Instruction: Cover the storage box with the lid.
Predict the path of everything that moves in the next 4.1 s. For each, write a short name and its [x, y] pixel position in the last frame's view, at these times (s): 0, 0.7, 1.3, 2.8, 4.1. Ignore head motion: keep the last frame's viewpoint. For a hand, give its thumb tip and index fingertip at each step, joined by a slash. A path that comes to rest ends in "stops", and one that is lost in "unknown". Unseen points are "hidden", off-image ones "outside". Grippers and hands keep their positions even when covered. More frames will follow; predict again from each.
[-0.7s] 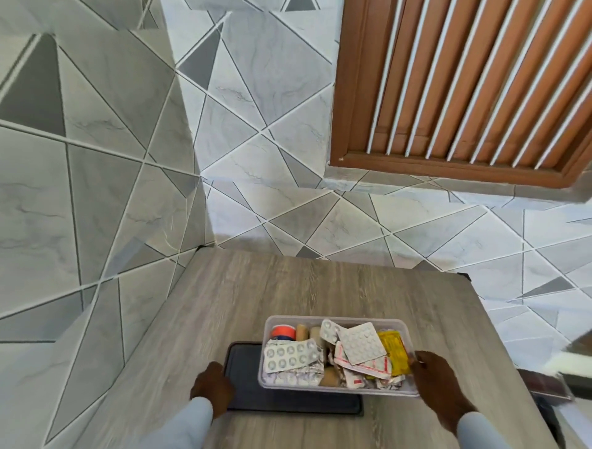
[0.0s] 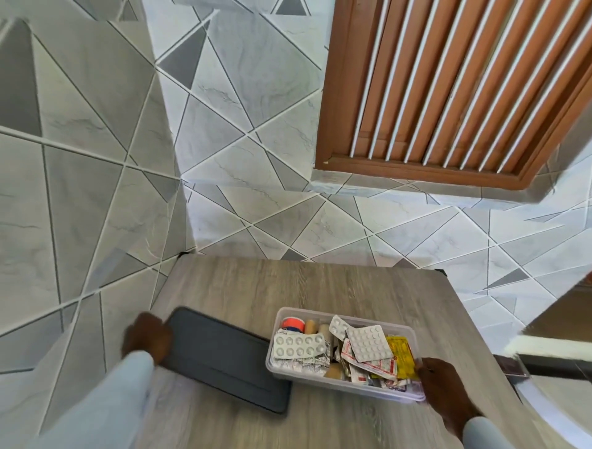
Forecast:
dark gray rectangular lid: [227, 359] [227, 342] [282, 358] [299, 360] [301, 360]
clear plastic medicine box: [346, 356] [322, 398] [322, 398] hidden hidden
left hand: [162, 331]/[155, 331] [291, 313]/[290, 280] [238, 338]/[224, 321] [316, 353]/[305, 322] [275, 350]/[259, 320]
right hand: [416, 366]/[409, 381] [336, 325]/[334, 333] [349, 339]/[333, 343] [323, 354]/[336, 330] [320, 355]/[336, 323]

